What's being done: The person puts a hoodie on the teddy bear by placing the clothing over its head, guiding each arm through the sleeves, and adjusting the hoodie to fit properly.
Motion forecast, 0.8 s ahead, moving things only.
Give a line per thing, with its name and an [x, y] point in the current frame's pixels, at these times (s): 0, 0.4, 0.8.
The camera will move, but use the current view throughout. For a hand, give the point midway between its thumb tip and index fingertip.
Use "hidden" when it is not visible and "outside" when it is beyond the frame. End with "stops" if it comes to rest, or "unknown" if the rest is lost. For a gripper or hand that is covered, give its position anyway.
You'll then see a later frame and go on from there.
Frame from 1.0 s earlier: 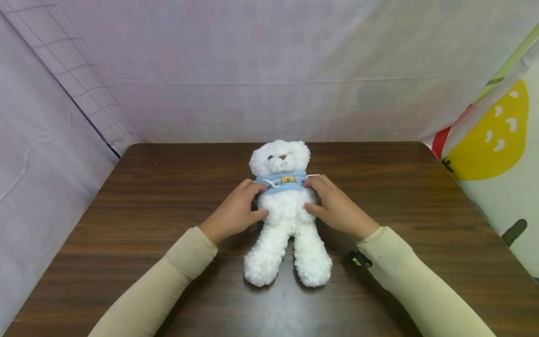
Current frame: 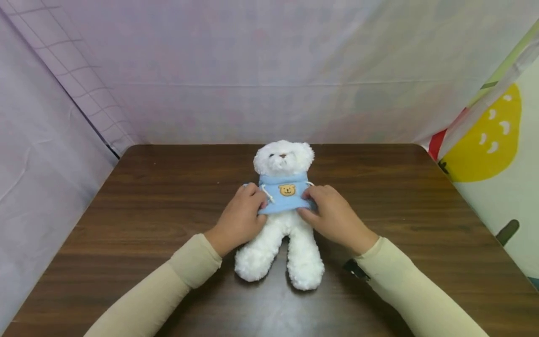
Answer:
right hand: [308, 204] [314, 209] [322, 210]

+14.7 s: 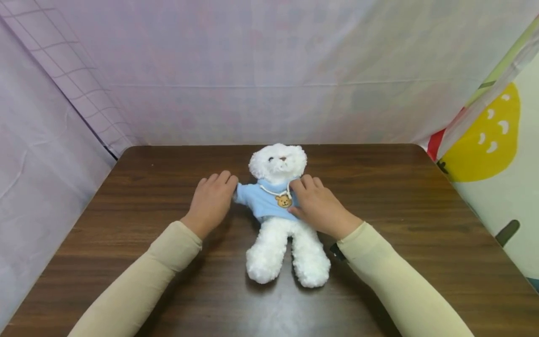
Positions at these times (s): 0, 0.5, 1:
left hand: [240, 187] [253, 197] [251, 200]

